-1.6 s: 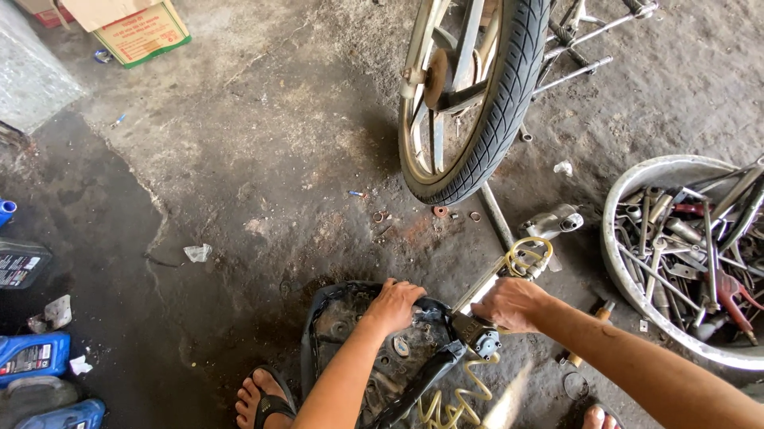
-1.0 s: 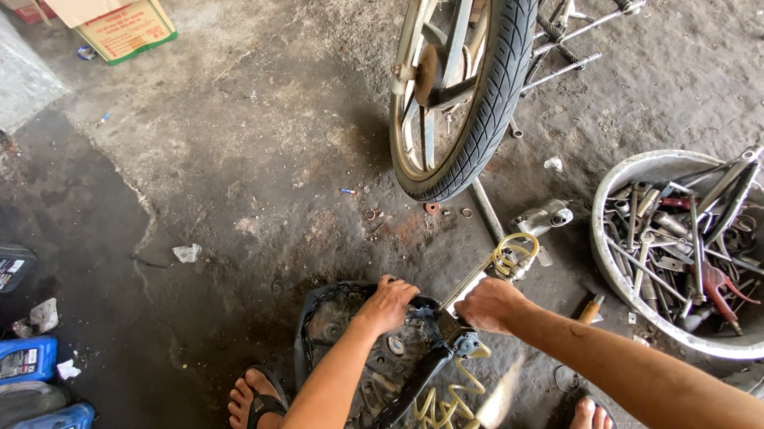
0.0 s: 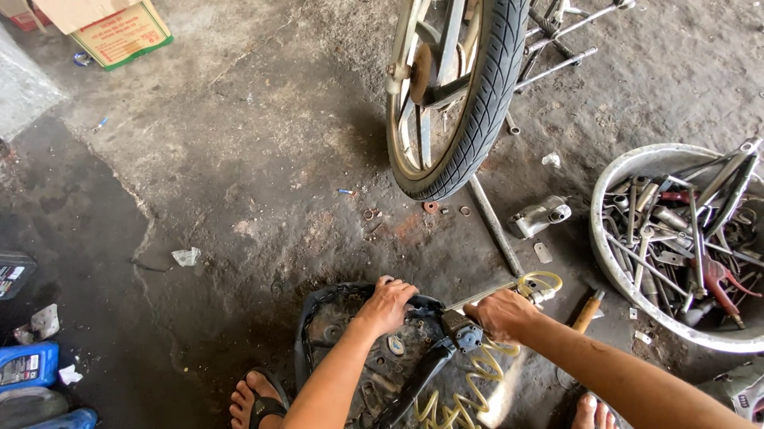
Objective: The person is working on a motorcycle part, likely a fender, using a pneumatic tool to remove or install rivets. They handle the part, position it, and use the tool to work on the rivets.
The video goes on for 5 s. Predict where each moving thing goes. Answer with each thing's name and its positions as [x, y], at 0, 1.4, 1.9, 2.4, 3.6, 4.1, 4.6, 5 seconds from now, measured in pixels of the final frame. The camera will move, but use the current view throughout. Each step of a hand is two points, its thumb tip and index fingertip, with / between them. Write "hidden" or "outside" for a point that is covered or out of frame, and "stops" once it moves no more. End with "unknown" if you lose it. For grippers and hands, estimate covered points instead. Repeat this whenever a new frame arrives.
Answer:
black motorcycle seat with metal base: [375, 355] [373, 358] [371, 357] [372, 356] [376, 365] [380, 321] [383, 279] [336, 242]
pneumatic staple gun with yellow coiled hose: [475, 317] [432, 319] [421, 322] [430, 315] [475, 321] hidden hidden hidden
left hand: [405, 307]/[411, 297] [401, 311]/[393, 289] [396, 310]/[390, 267] [401, 313]/[391, 268] [403, 343]/[392, 283] unknown
right hand: [489, 316]/[479, 316] [442, 310]/[449, 317] [430, 312]/[437, 321] [444, 302]/[446, 304] [477, 321]/[468, 307] unknown

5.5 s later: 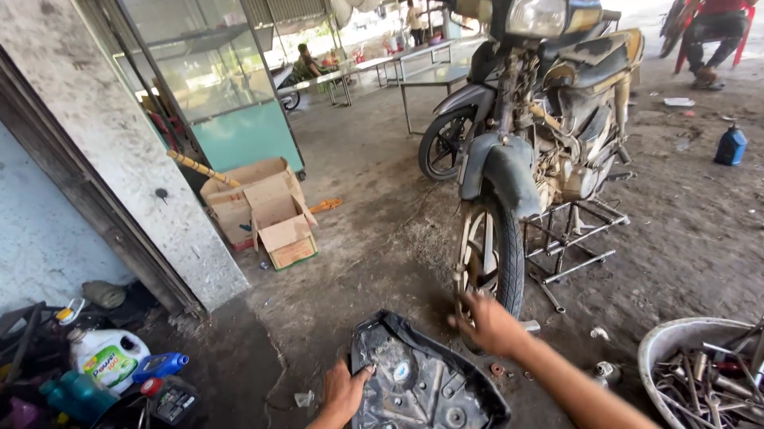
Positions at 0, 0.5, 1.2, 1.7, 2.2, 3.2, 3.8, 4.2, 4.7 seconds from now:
black motorcycle seat with metal base: [418, 384] [447, 411] [461, 403] [458, 416] [480, 409] outside outside outside outside
left hand: [369, 372]/[356, 371] [405, 412]/[384, 397] [445, 402]/[449, 384] [447, 419]/[441, 390] [436, 404]/[433, 399] [410, 408]/[426, 390] [420, 420]/[428, 392] [428, 408]/[430, 402] [445, 400]/[444, 384]
right hand: [454, 318]/[458, 288] [455, 376]/[451, 359] [470, 412]/[458, 391] [457, 417]/[450, 392] [449, 416]/[441, 401] [440, 413]/[438, 402] [442, 417]/[442, 408] [447, 418]/[454, 416] outside

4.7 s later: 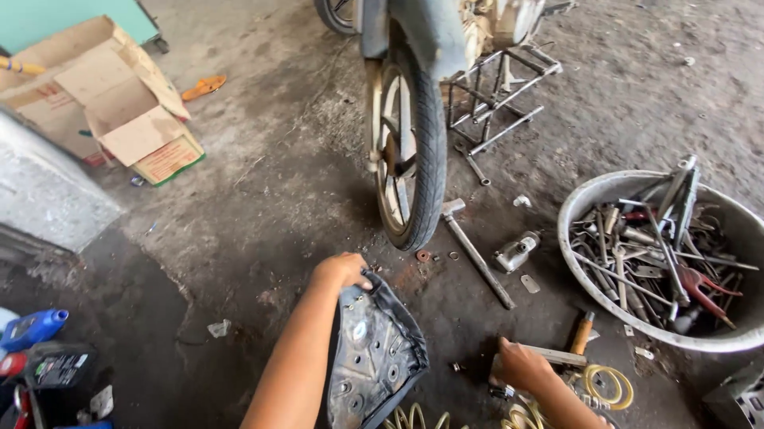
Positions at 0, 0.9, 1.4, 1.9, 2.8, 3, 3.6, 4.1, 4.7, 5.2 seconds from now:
black motorcycle seat with metal base: [372, 352] [376, 349] [375, 348] [375, 352] [382, 356] [380, 357] [382, 356] [382, 358] [379, 362] [386, 360]
pneumatic staple gun with yellow coiled hose: [531, 369] [436, 322] [421, 314] stops
left hand: [365, 288]/[364, 271] [384, 285]/[368, 279] [387, 276]/[374, 279] [383, 275]/[376, 280] [388, 279]/[378, 285] [387, 277]/[380, 285] [388, 279]/[382, 283] [392, 279]/[384, 286] [379, 285]/[377, 288] [386, 281]/[381, 269]
right hand: [497, 379]/[505, 347] [455, 326]/[440, 311] [433, 319]/[436, 315] [436, 319]/[432, 311] [433, 316]/[438, 316] [431, 316]/[435, 313] [433, 320]/[440, 320] [435, 314]/[440, 313] stops

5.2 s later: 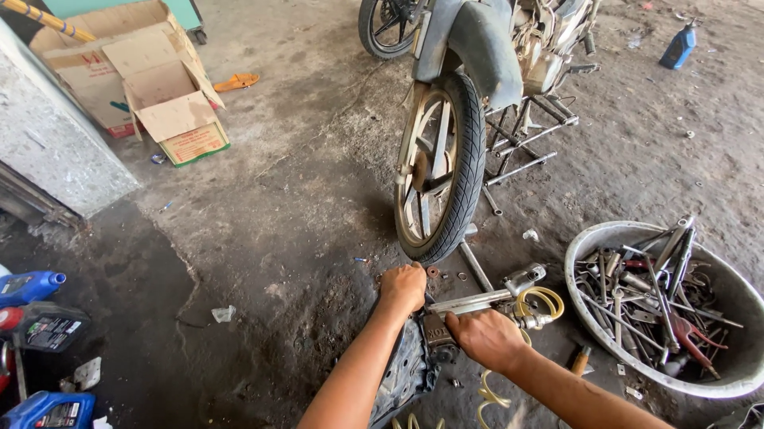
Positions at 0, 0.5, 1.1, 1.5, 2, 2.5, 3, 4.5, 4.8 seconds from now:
black motorcycle seat with metal base: [401, 367] [399, 367] [402, 366] [405, 366] [405, 363] [401, 362] [415, 357] [408, 366] [410, 366]
pneumatic staple gun with yellow coiled hose: [458, 322] [458, 321] [459, 317] [460, 312] [465, 302] [466, 315] [487, 332] [473, 322] [473, 321]
left hand: [410, 290]/[405, 279] [421, 287]/[414, 265] [422, 280]/[409, 293] [425, 283]/[411, 296] [430, 289]/[422, 290] [425, 283]/[416, 300] [432, 285]/[420, 301] [446, 292]/[440, 293] [441, 291]/[437, 291]
right hand: [459, 325]/[463, 324] [462, 323]/[463, 322] [462, 318]/[465, 320] [464, 313]/[468, 313] [468, 314]/[470, 315] [465, 321]/[457, 306] [491, 338]/[490, 333] [472, 329]/[476, 325] [472, 330]/[477, 327]

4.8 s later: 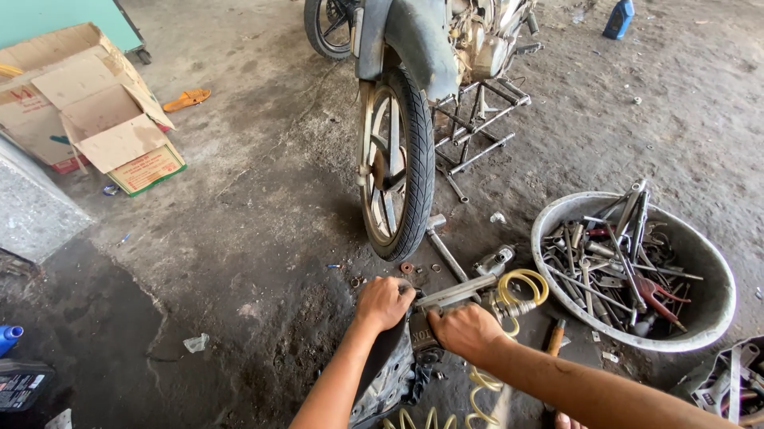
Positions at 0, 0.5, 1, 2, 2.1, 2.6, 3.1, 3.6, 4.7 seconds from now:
black motorcycle seat with metal base: [388, 369] [392, 362] [376, 350] [338, 359] [336, 358] [335, 353] stops
pneumatic staple gun with yellow coiled hose: [446, 315] [475, 372] [467, 373] [449, 361] [447, 361] [431, 366] [423, 364] [421, 368] [463, 364]
left hand: [412, 289]/[409, 289] [420, 302]/[409, 270] [388, 341]/[363, 277] [359, 336]/[361, 321] [360, 334]/[363, 319] [358, 333]/[363, 319] [358, 332]/[356, 332] [359, 334]/[359, 334] [342, 311]/[341, 308]
right hand: [446, 324]/[451, 320] [477, 371]/[471, 367] [459, 369]/[458, 358] [439, 369]/[442, 363] [434, 370]/[438, 366] [426, 375]/[428, 373] [416, 374]/[424, 375] [416, 374]/[424, 379] [449, 363]/[465, 375]

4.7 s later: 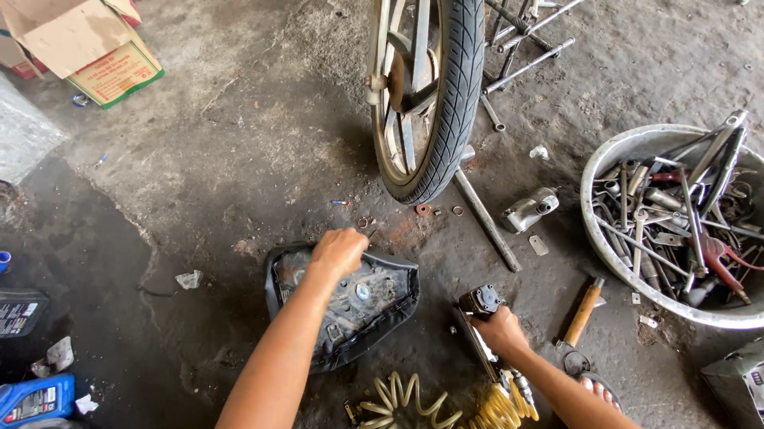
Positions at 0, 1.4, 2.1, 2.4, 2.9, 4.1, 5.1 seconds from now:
black motorcycle seat with metal base: [344, 303] [340, 277] [343, 284] [340, 282] [339, 256] [329, 270] [315, 241]
pneumatic staple gun with yellow coiled hose: [485, 322] [482, 322] [483, 324] [483, 321] [479, 322] [484, 322] [446, 305]
left hand: [352, 259]/[351, 256] [298, 257]/[305, 251] [338, 244]/[311, 253] [319, 258]/[297, 246] [299, 283]/[306, 265] [287, 291]/[294, 276] [279, 278]/[270, 259]
right hand: [469, 319]/[486, 333] [473, 322]/[481, 335] [473, 323]/[480, 336] [475, 323]/[482, 330] [471, 322]/[478, 332] [472, 322]/[481, 336] [432, 289]/[433, 302]

